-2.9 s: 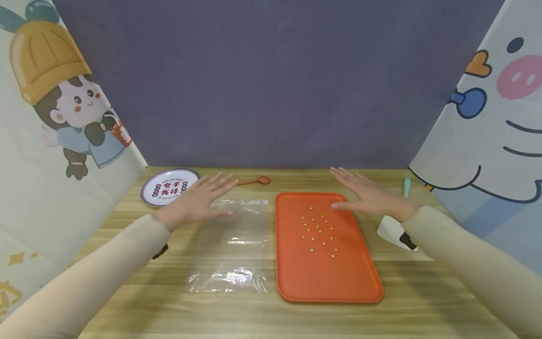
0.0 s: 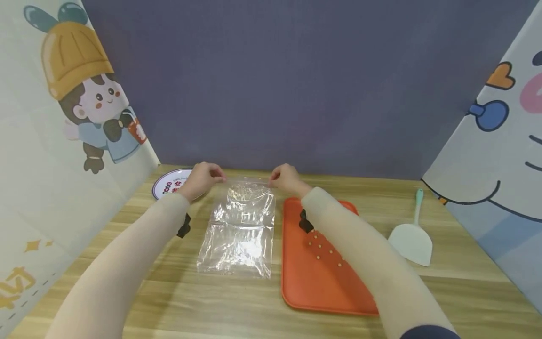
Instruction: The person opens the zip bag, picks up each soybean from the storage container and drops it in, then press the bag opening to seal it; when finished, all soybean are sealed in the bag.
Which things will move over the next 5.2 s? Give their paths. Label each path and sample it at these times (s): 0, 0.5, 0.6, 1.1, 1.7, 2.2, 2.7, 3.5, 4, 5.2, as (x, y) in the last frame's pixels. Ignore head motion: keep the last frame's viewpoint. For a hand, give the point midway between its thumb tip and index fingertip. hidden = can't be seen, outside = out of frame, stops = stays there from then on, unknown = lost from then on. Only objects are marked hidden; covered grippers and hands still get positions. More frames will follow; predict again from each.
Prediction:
clear plastic zip bag: (240, 228) (241, 223) (241, 224) (242, 229) (242, 232) (241, 234) (240, 235) (245, 237) stops
left hand: (226, 180) (224, 171) (225, 172) (227, 175) (245, 179) (251, 181) (252, 183) (255, 192) (259, 208) (263, 216)
right hand: (271, 184) (269, 175) (265, 174) (257, 176) (256, 178) (256, 179) (257, 183) (259, 183) (260, 182) (263, 183)

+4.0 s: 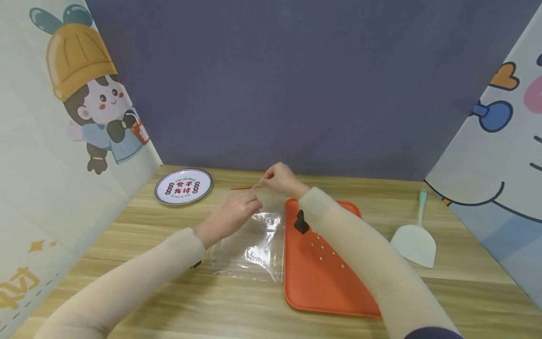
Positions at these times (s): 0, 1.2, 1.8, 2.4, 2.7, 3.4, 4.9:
left hand: (262, 208) (266, 217) (263, 212) (261, 210) (253, 205) (244, 202) (246, 212)
right hand: (263, 183) (266, 184) (279, 197) (280, 198) (280, 198) (282, 199) (328, 213)

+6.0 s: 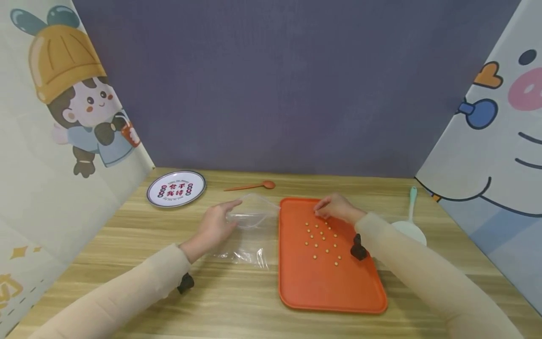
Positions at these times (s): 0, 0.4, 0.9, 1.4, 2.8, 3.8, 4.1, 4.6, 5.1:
soybean: (316, 213) (302, 197) (269, 192) (262, 197) hidden hidden hidden hidden hidden
soybean: (307, 223) (307, 223) (307, 223) (307, 223) (307, 223) (305, 220) (295, 207) (267, 195) (263, 195)
right hand: (317, 212) (303, 198) (271, 194) (263, 197) (308, 219) (307, 219) (296, 207) (267, 197) (265, 196)

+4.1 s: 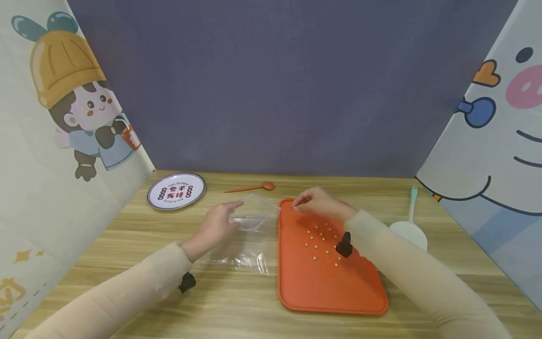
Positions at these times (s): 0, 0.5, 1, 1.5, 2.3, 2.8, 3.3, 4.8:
soybean: (295, 208) (266, 197) (262, 197) hidden hidden hidden hidden hidden
soybean: (326, 224) (326, 224) (326, 224) (326, 224) (326, 224) (326, 224) (327, 224) (256, 198)
right hand: (296, 208) (267, 198) (265, 197) (295, 193) (330, 216) (328, 224) (330, 222) (258, 202)

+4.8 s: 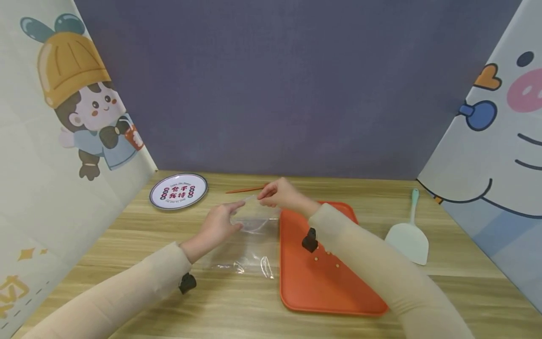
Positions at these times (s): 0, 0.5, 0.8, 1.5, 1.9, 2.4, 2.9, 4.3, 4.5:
soybean: (318, 228) (318, 228) (318, 228) (318, 228) (318, 229) (317, 221) (300, 199) hidden hidden
right hand: (260, 202) (285, 195) (306, 203) (320, 228) (320, 231) (319, 221) (301, 198) (284, 195) (298, 198)

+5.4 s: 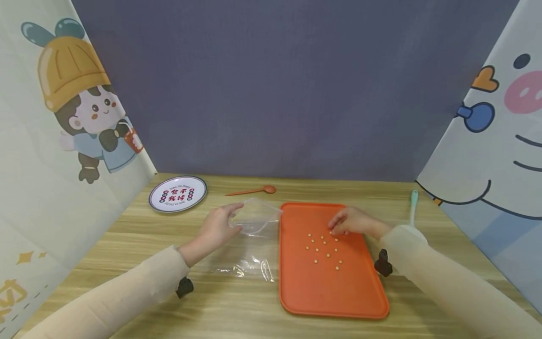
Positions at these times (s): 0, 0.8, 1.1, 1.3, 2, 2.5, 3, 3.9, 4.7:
soybean: (330, 233) (331, 230) (323, 214) (318, 207) (270, 200) (263, 201) hidden hidden hidden
right hand: (333, 231) (333, 230) (326, 215) (319, 208) (271, 201) (265, 202) (289, 200) (334, 230) (339, 244)

